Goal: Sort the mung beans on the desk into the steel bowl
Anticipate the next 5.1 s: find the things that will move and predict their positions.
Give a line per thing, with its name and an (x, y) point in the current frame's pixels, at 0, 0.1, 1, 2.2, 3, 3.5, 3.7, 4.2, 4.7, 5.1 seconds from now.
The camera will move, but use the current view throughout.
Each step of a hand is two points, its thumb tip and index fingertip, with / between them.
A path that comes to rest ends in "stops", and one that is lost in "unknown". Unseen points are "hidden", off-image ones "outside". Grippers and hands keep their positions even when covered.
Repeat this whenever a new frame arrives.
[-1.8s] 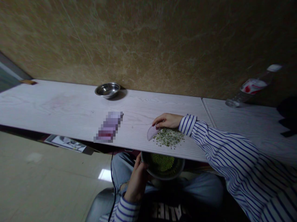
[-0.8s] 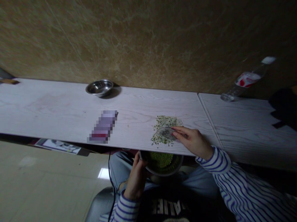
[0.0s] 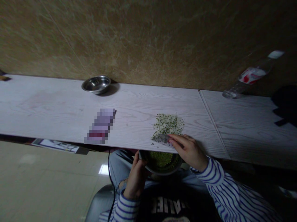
clear plastic protractor: (161, 138) (161, 137) (156, 131) (156, 141) (162, 138) (166, 142) (167, 146) (164, 145) (164, 144) (162, 144)
right hand: (172, 140)/(165, 136) (171, 138)/(165, 134) (165, 134)/(159, 132) (165, 134)/(159, 138) (168, 142)/(161, 139) (177, 147)/(170, 143) (181, 151)/(172, 146) (176, 150)/(169, 146) (175, 147)/(169, 143) (174, 149)/(167, 145)

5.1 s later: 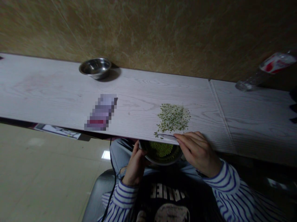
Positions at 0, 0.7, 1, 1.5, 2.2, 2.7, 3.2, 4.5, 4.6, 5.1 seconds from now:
clear plastic protractor: (167, 136) (169, 131) (167, 133) (168, 133) (166, 134) (163, 133) (163, 133) (186, 131) (186, 132) (186, 134)
right hand: (180, 141)/(173, 137) (179, 136)/(174, 130) (178, 137)/(173, 132) (179, 138)/(174, 133) (178, 139)/(172, 134) (175, 137)/(168, 132) (176, 137)/(169, 132) (196, 137)/(193, 131) (196, 138)/(192, 133) (196, 140)/(191, 133)

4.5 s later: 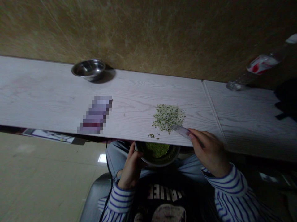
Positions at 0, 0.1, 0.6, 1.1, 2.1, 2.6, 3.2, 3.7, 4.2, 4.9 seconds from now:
clear plastic protractor: (181, 131) (181, 132) (181, 133) (179, 136) (178, 138) (179, 133) (179, 134) (175, 137) (176, 134) (171, 134)
right hand: (191, 136)/(187, 131) (191, 137)/(187, 132) (191, 139)/(186, 133) (191, 141)/(185, 136) (190, 143)/(183, 138) (191, 138)/(185, 132) (189, 138)/(185, 132) (188, 141)/(181, 136) (187, 137)/(182, 132) (183, 137)/(177, 132)

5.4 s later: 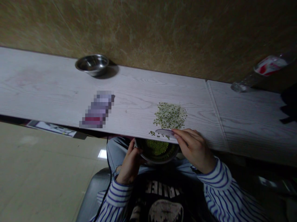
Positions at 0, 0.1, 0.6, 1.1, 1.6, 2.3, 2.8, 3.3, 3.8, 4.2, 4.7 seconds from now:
steel bowl of mung beans: (157, 149) (157, 149) (156, 150) (156, 149) (157, 150) (157, 150) (157, 150) (161, 152) (157, 152) (154, 152) (154, 156)
clear plastic protractor: (165, 132) (166, 131) (172, 128) (173, 131) (172, 133) (169, 132) (168, 130) (173, 135) (161, 129) (153, 134) (170, 136)
left hand: (142, 150)/(141, 137) (142, 150)/(141, 137) (142, 150)/(141, 138) (142, 150)/(141, 137) (142, 150)/(141, 137) (142, 150)/(141, 137) (142, 150)/(140, 137) (146, 153)/(145, 139) (142, 154)/(140, 139) (137, 154)/(136, 139) (140, 162)/(139, 146)
right hand: (177, 136)/(171, 131) (177, 135)/(171, 130) (184, 132)/(178, 127) (185, 135)/(179, 129) (184, 136)/(179, 131) (181, 136)/(175, 131) (179, 133)/(174, 127) (184, 140)/(179, 134) (171, 131)/(166, 125) (162, 132)/(155, 128) (182, 138)/(176, 131)

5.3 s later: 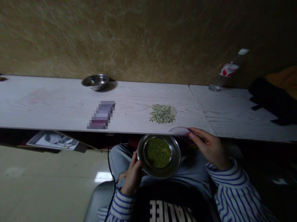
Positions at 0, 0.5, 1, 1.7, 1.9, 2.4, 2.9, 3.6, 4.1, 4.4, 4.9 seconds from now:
steel bowl of mung beans: (159, 155) (156, 155) (156, 150) (159, 147) (157, 147) (157, 146) (153, 145) (155, 144) (156, 145) (157, 144) (159, 144)
clear plastic protractor: (180, 132) (178, 129) (182, 123) (185, 119) (185, 119) (180, 120) (156, 121) (157, 113) (159, 107) (170, 109) (168, 115)
left hand: (145, 159)/(142, 148) (141, 163)/(140, 149) (141, 156)/(140, 143) (145, 150)/(144, 139) (144, 149)/(142, 137) (142, 147)/(141, 136) (139, 146)/(137, 134) (140, 144)/(139, 133) (141, 143)/(140, 133) (143, 143)/(141, 133) (145, 143)/(143, 134)
right hand: (190, 134)/(187, 129) (186, 134)/(185, 128) (185, 125)/(186, 119) (187, 119)/(189, 115) (188, 119)/(188, 115) (181, 120)/(180, 115) (164, 123)/(159, 119) (163, 114)/(159, 111) (165, 109)/(161, 106) (176, 109)/(173, 105) (173, 113)/(168, 111)

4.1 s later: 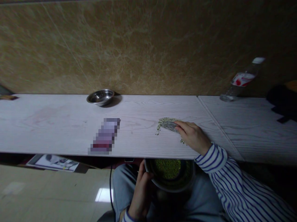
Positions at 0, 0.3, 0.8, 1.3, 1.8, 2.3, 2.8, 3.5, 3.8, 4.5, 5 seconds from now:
steel bowl of mung beans: (169, 173) (170, 173) (173, 172) (175, 172) (176, 174) stops
clear plastic protractor: (169, 125) (183, 127) (180, 134) (190, 118) (196, 125) (190, 128) (188, 127) (183, 130) (189, 133) (196, 138) (196, 144)
pile of mung beans mixed with rice: (170, 125) (173, 127) (171, 126) (173, 127) (173, 127) (172, 127) (172, 128) (172, 129) stops
left hand: (152, 172)/(148, 156) (153, 171)/(150, 156) (155, 172)/(153, 157) (157, 173)/(155, 158) (158, 174)/(155, 158) (159, 176)/(154, 158) (159, 178)/(155, 160) (159, 178)/(154, 158) (159, 177)/(155, 160) stops
right hand: (177, 127)/(172, 123) (190, 127)/(186, 122) (186, 132)/(180, 128) (194, 118)/(192, 113) (200, 125)/(198, 121) (193, 128)/(190, 123) (190, 127)/(187, 122) (183, 131)/(179, 126) (192, 132)/(187, 127) (199, 136)/(194, 131) (202, 142)/(197, 137)

